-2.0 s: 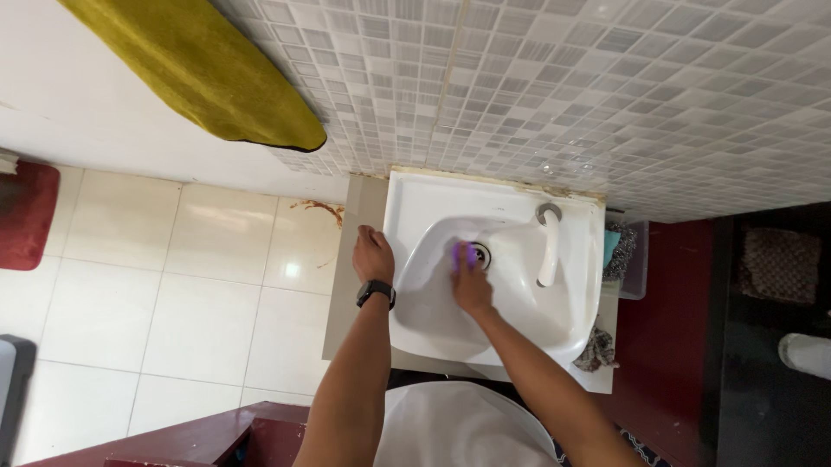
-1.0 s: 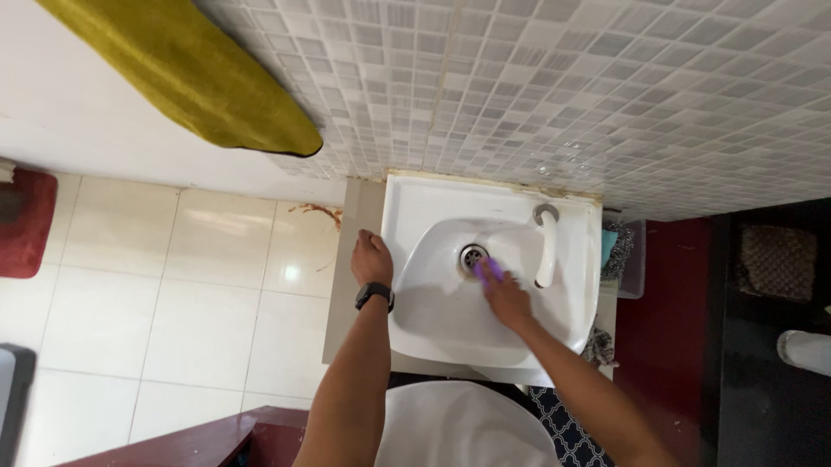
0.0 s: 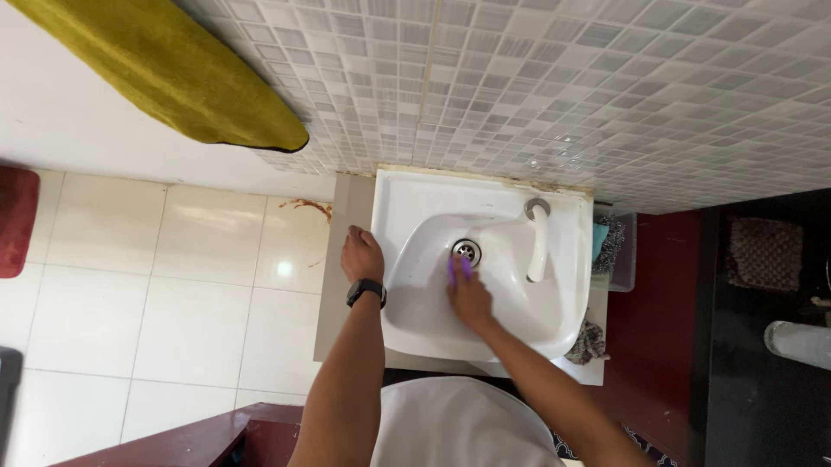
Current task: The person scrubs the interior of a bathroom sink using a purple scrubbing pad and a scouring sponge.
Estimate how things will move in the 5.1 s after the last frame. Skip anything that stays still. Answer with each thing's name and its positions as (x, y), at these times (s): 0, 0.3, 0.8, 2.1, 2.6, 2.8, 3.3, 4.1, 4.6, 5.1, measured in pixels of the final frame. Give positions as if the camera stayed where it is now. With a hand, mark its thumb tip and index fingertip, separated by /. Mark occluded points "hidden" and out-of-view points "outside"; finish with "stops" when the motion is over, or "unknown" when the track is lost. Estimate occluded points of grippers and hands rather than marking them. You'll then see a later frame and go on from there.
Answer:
purple scrubbing pad: (460, 267) (439, 282) (417, 277) (460, 265) (480, 253) (459, 276) (498, 269) (443, 278) (483, 263) (473, 247)
left hand: (362, 232)/(363, 234) (361, 231)/(363, 235) (363, 231)/(364, 234) (373, 228)/(363, 219) (385, 233)/(373, 204) (384, 229)/(372, 203) (378, 225)/(374, 202) (378, 230)/(371, 206) stops
right hand: (449, 287)/(457, 254) (447, 300)/(433, 274) (420, 299)/(418, 269) (458, 284)/(459, 252) (492, 269)/(479, 244) (461, 272)/(467, 281) (501, 289)/(493, 264) (451, 297)/(441, 268) (493, 284)/(481, 256) (485, 270)/(468, 241)

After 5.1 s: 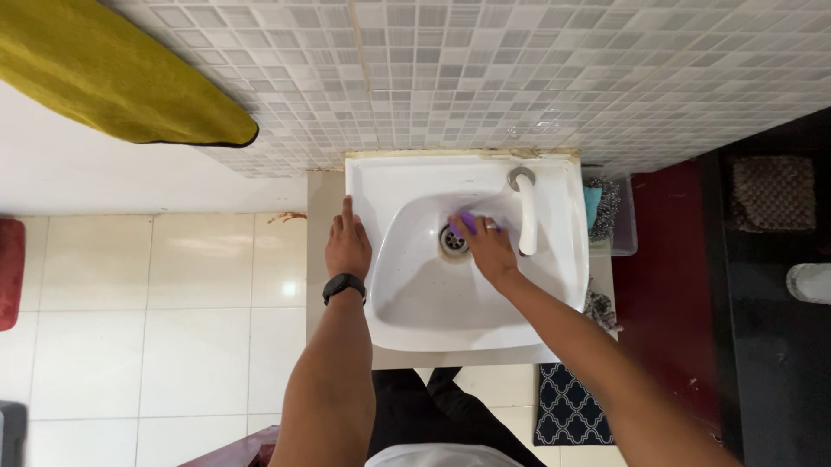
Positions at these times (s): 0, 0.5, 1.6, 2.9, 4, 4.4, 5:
purple scrubbing pad: (462, 224) (462, 227) (431, 232) (443, 225) (415, 258) (474, 234) (466, 225)
right hand: (478, 247)/(456, 219) (479, 251)/(460, 220) (440, 253)/(428, 223) (451, 247)/(440, 213) (423, 278)/(423, 243) (476, 256)/(473, 223) (464, 245)/(468, 210)

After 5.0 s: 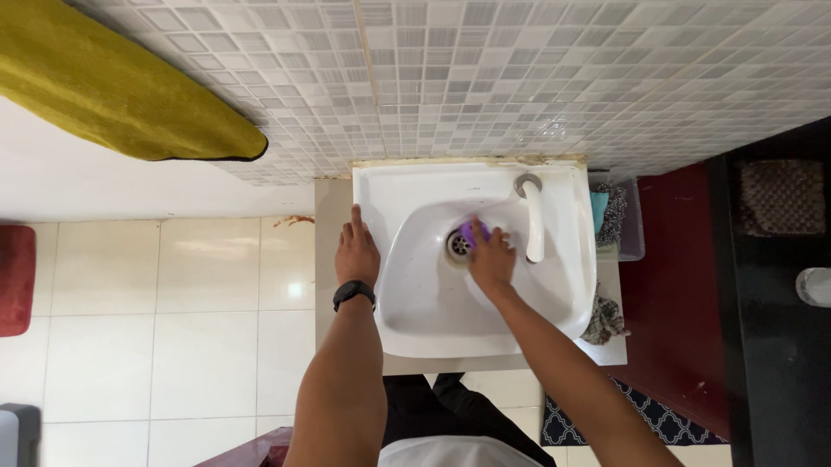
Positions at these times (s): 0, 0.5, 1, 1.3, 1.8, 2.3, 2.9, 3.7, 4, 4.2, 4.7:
purple scrubbing pad: (474, 232) (441, 250) (453, 263) (473, 229) (454, 230) (457, 233) (446, 236) (444, 243) (434, 249) (430, 254) (439, 252)
right hand: (472, 252)/(476, 218) (444, 269)/(444, 234) (455, 284)/(451, 249) (473, 253)/(471, 218) (457, 253)/(453, 219) (453, 249)/(462, 217) (449, 256)/(445, 222) (444, 260)/(448, 227) (436, 265)/(441, 237) (436, 271)/(438, 241) (444, 265)/(446, 237)

